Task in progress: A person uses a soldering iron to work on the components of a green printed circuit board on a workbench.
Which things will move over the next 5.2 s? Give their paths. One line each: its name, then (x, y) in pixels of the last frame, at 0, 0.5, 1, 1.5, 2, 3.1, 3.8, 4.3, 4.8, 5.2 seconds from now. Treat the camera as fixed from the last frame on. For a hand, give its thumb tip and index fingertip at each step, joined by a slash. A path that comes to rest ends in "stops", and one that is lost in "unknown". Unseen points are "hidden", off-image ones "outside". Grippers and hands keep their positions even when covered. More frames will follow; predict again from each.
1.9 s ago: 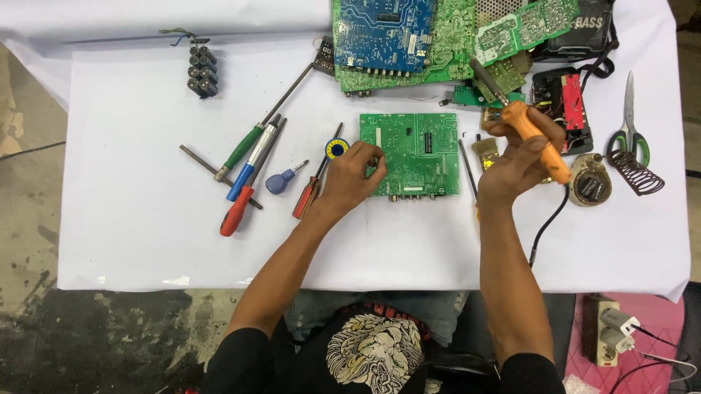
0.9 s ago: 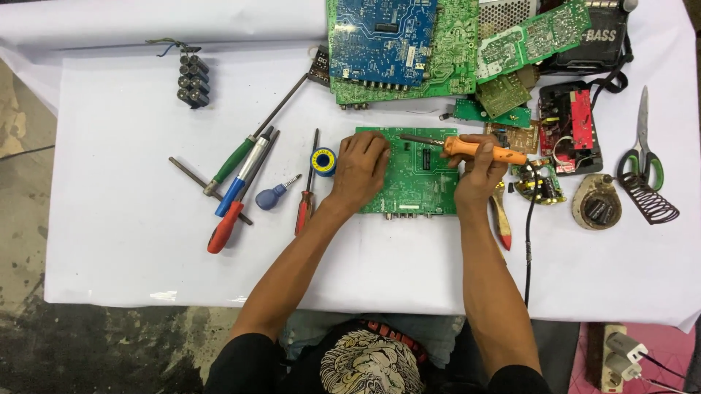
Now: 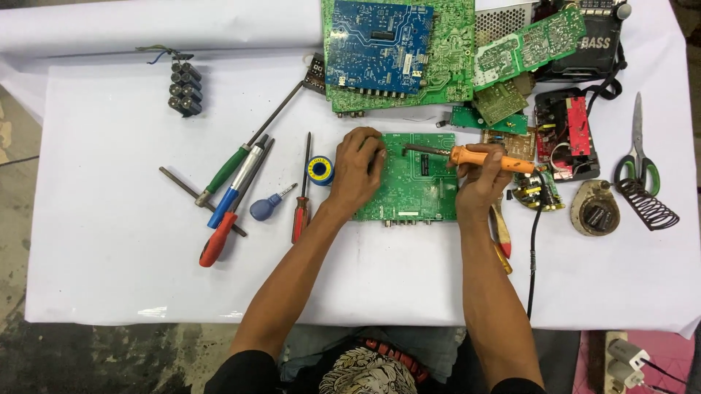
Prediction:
orange-handled soldering iron: (470, 156) (496, 139) (477, 142) (471, 156) (464, 156) (459, 161) stops
right hand: (502, 151)/(468, 148) (518, 138)/(493, 129) (513, 146)/(482, 133) (499, 149)/(472, 149) (494, 148)/(466, 149) (486, 153)/(462, 155) (482, 155)/(459, 155) (479, 157)/(455, 156) stops

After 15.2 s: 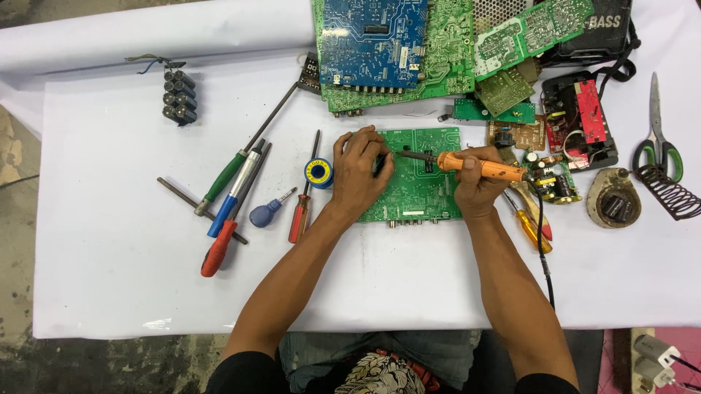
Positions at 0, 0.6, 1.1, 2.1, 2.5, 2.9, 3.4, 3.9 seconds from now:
right hand: (470, 156)/(457, 154) (472, 157)/(458, 155) (469, 154)/(457, 154) (486, 150)/(465, 153) (482, 151)/(463, 153) stops

